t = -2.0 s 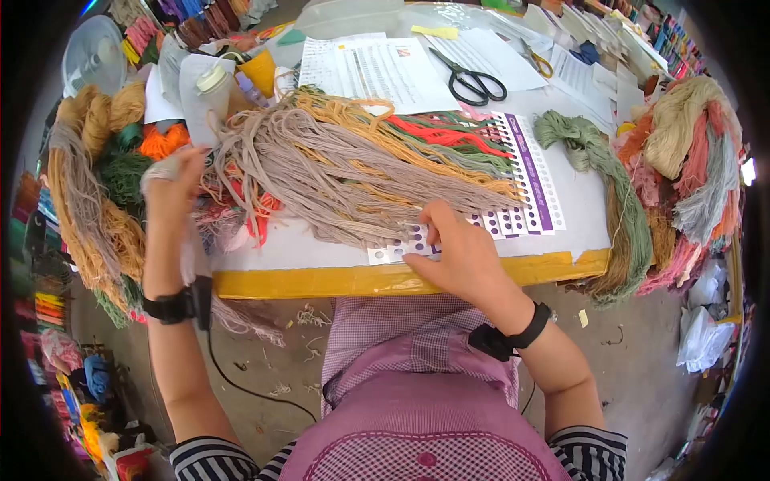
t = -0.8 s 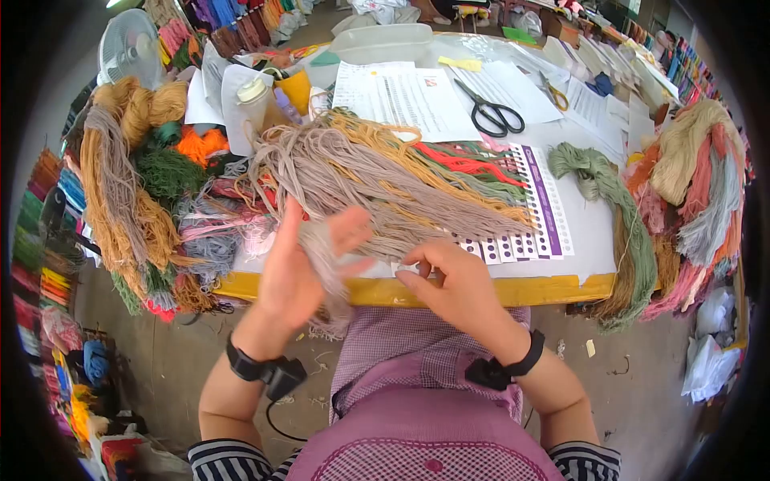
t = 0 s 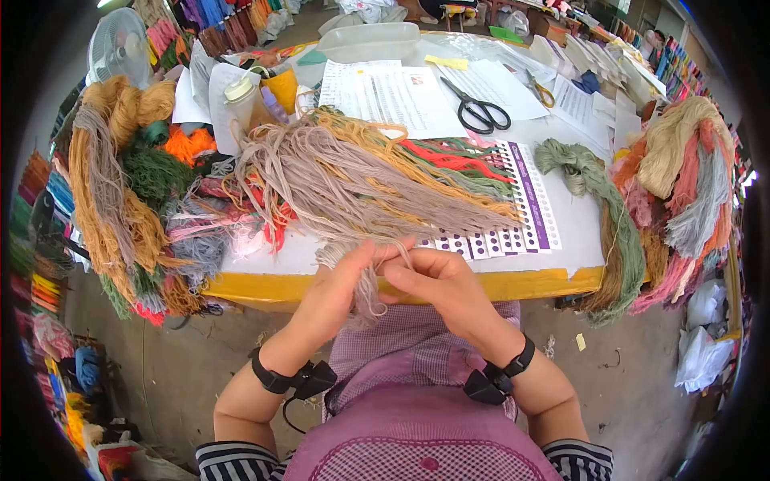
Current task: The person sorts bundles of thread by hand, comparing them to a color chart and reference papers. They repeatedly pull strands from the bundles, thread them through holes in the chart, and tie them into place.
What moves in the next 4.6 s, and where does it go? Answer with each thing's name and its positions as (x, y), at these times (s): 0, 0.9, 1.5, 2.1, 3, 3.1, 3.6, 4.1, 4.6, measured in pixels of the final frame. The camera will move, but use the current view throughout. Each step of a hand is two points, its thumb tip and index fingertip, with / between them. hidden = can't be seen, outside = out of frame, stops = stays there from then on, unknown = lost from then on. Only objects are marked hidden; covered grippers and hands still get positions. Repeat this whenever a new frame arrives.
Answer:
beige thread bundle: (359, 277) (355, 276) (343, 265) (338, 267) (258, 320) (255, 333) (218, 343) (400, 275) (406, 236)
beige thread strands: hidden hidden hidden hidden (546, 271) (575, 273) (581, 310) (543, 272) (455, 243)
white and purple punched thread card: hidden hidden hidden hidden (401, 260) (401, 260) (401, 260) (401, 260) (441, 258)
left hand: (364, 236)/(406, 244) (369, 265)/(393, 253) (371, 271)/(381, 260) (378, 273)/(383, 253) (150, 299)/(149, 306) (140, 313)/(141, 317) (168, 297)/(174, 294) (434, 247)/(439, 255) (445, 243)/(448, 250)
right hand: (395, 264)/(384, 269) (400, 274)/(390, 271) (392, 284)/(387, 279) (394, 278)/(390, 279) (625, 236)/(622, 239) (664, 226)/(662, 227) (677, 210)/(674, 208) (456, 242)/(458, 240) (453, 252)/(457, 246)

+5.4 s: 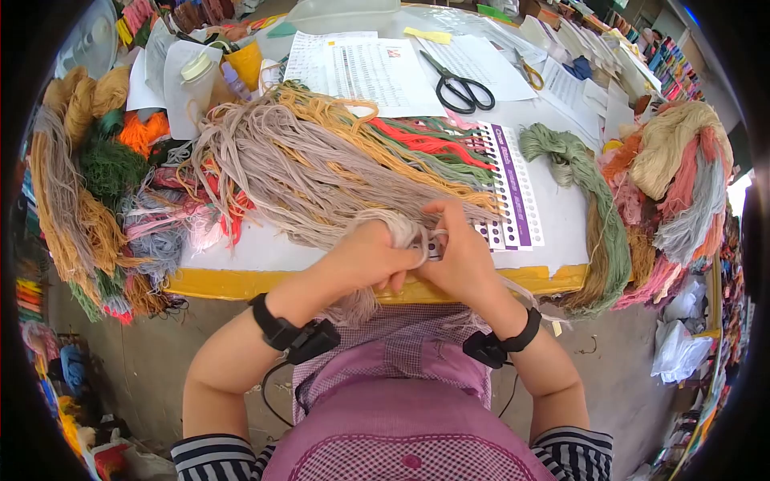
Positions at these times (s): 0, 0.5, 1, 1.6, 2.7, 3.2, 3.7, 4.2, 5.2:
beige thread bundle: (379, 224) (218, 272) (191, 245) (316, 275) (307, 258) (306, 260) (332, 285) (321, 285) (231, 329)
beige thread strands: (423, 244) (325, 231) hidden hidden hidden hidden hidden hidden hidden
white and purple punched thread card: (431, 249) (377, 259) (382, 256) (367, 266) stops
left hand: (418, 252)/(419, 257) (215, 202)/(204, 219) (189, 139)/(199, 136) (346, 250)/(376, 231) (350, 253)/(359, 240) (344, 249)/(355, 243) (328, 234)/(364, 233) (330, 243)/(349, 223) (101, 300)/(106, 302)
right hand: (413, 256)/(432, 214) (415, 256)/(434, 223) (411, 260)/(427, 230) (388, 268)/(373, 270) (379, 272)/(367, 267) (386, 267)/(371, 261) (367, 271)/(355, 266) (373, 270)/(358, 264) (683, 271)/(682, 273)

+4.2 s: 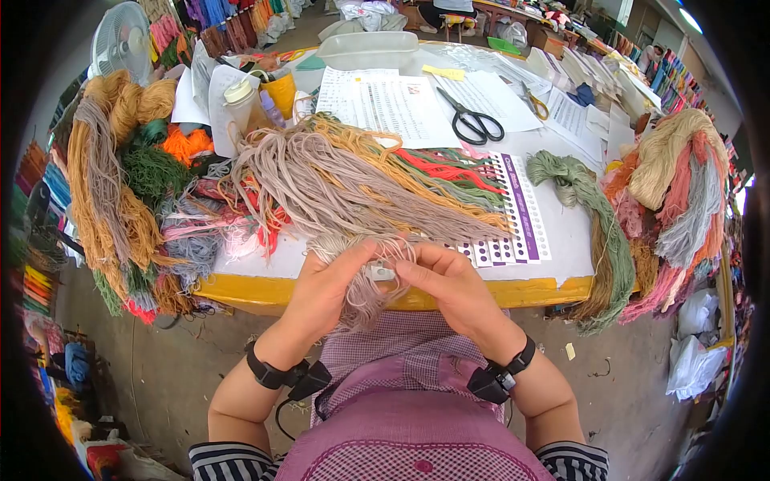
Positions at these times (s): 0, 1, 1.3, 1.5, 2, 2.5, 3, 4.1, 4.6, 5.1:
beige thread bundle: (359, 279) (254, 338) (216, 332) (278, 326) (392, 250) (402, 236) (382, 255) (270, 248) (411, 271) (397, 267)
beige thread strands: hidden (574, 324) (580, 345) (613, 307) (540, 288) (467, 249) (435, 238) hidden hidden hidden
white and purple punched thread card: (395, 270) (395, 270) (395, 270) (395, 270) (448, 257) (451, 266) (448, 259) (408, 266) hidden hidden
left hand: (369, 243)/(383, 230) (126, 295)/(131, 298) (153, 285)/(173, 257) (286, 241)/(309, 225) (441, 247)/(444, 253) (451, 248)/(449, 252) (428, 238)/(439, 242) (284, 156)/(322, 164) (407, 236)/(434, 243) (419, 255)/(427, 245)
right hand: (403, 265)/(391, 262) (686, 275)/(686, 277) (681, 263)/(676, 261) (566, 244)/(563, 234) (456, 257)/(461, 249) (458, 258)/(462, 251) (450, 265)/(462, 238) (433, 275)/(444, 245) (434, 276)/(424, 270) (436, 281)/(428, 275)

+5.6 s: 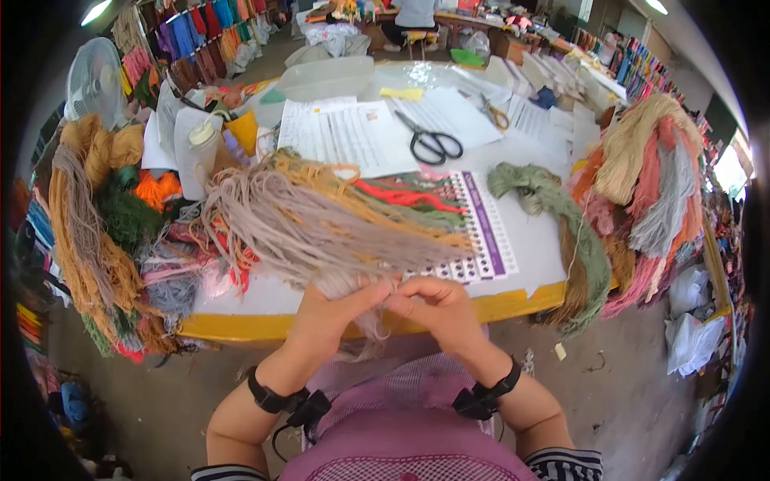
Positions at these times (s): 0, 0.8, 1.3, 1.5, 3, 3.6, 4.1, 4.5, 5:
beige thread bundle: (355, 295) (357, 299) (346, 291) (344, 291) (352, 299) (361, 305) (309, 325) (257, 346) (215, 363)
beige thread strands: hidden hidden hidden hidden hidden hidden hidden (521, 323) (570, 373)
left hand: (384, 287)/(387, 275) (354, 259)/(377, 260) (363, 278)/(377, 267) (365, 278)/(378, 269) (365, 281)/(377, 270) (357, 281)/(388, 267) (249, 256)/(244, 277) (118, 299)/(121, 306) (138, 294)/(160, 267)
right hand: (393, 303)/(390, 302) (403, 274)/(397, 286) (387, 294)/(381, 288) (388, 296)/(382, 288) (397, 275)/(388, 275) (380, 294)/(373, 291) (451, 297)/(447, 306) (618, 286)/(616, 290) (660, 261)/(654, 264)

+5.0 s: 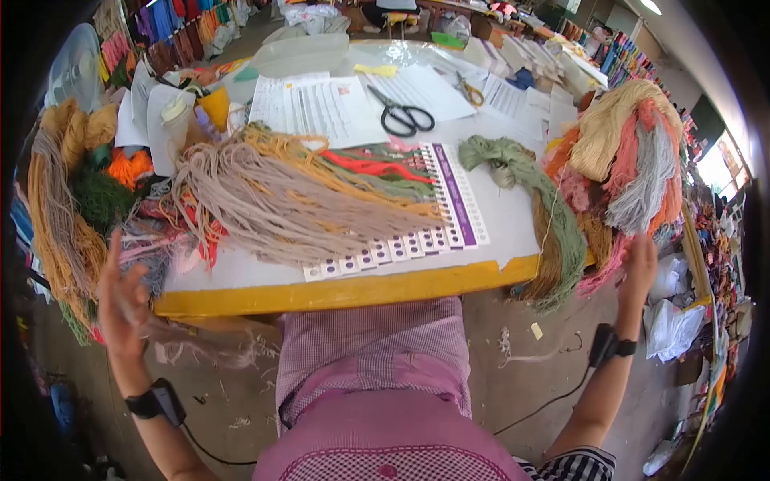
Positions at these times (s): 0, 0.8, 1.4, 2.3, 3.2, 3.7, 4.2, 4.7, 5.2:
beige thread bundle: (180, 337) (345, 240) (322, 228) (242, 273) (198, 253) (314, 273) (292, 271) (287, 262) (314, 279)
beige thread strands: (547, 349) (410, 243) (392, 235) (326, 224) hidden hidden hidden hidden hidden
white and purple punched thread card: (331, 268) (393, 252) (383, 252) (355, 259) (352, 261) hidden hidden hidden hidden
left hand: (105, 266)/(127, 239) (386, 237)/(389, 245) (362, 233)/(363, 235) (230, 188)/(241, 201) (183, 137)/(189, 145) (305, 222)/(332, 235) (303, 239)/(321, 238) (308, 240)/(332, 236) (309, 245)/(332, 240)
right hand: (638, 238)/(632, 241) (407, 249)/(411, 242) (405, 246)/(411, 233) (406, 232)/(419, 224) (397, 255)/(417, 224) (345, 254)/(334, 262) (343, 262)/(336, 261) (337, 262)/(329, 263) (336, 261)/(327, 262)

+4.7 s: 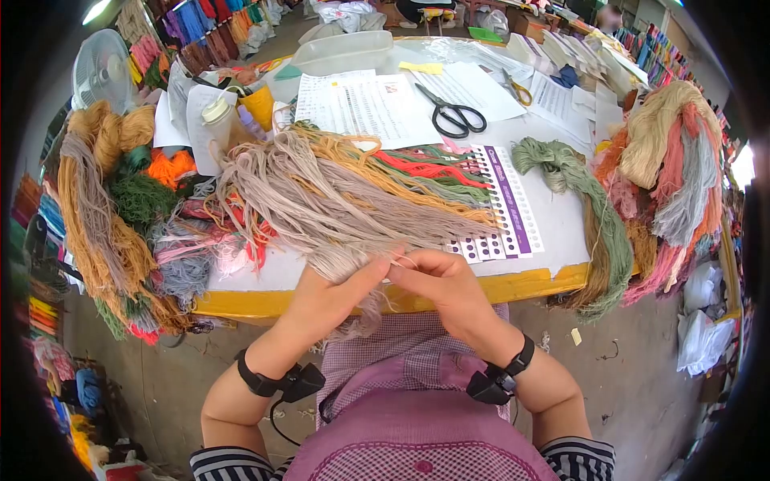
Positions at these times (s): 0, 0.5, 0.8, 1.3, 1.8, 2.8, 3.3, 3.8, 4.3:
beige thread bundle: (346, 271) (373, 288) (365, 282) (362, 278) (356, 268) (360, 275) (300, 310) (230, 341) (418, 257)
beige thread strands: hidden hidden hidden hidden hidden hidden (525, 299) (571, 370) (571, 293)
left hand: (371, 251)/(392, 244) (370, 255)/(392, 248) (380, 266)/(391, 251) (375, 262)/(380, 241) (377, 261)/(385, 247) (379, 272)/(392, 250) (163, 264)/(159, 279) (130, 276)/(140, 244) (456, 239)/(462, 247)
right hand: (399, 272)/(389, 272) (398, 271)/(388, 271) (394, 281)/(389, 279) (399, 273)/(389, 270) (403, 269)/(394, 270) (402, 271)/(393, 269) (597, 275)/(597, 280) (682, 259)/(677, 264) (491, 247)/(490, 241)

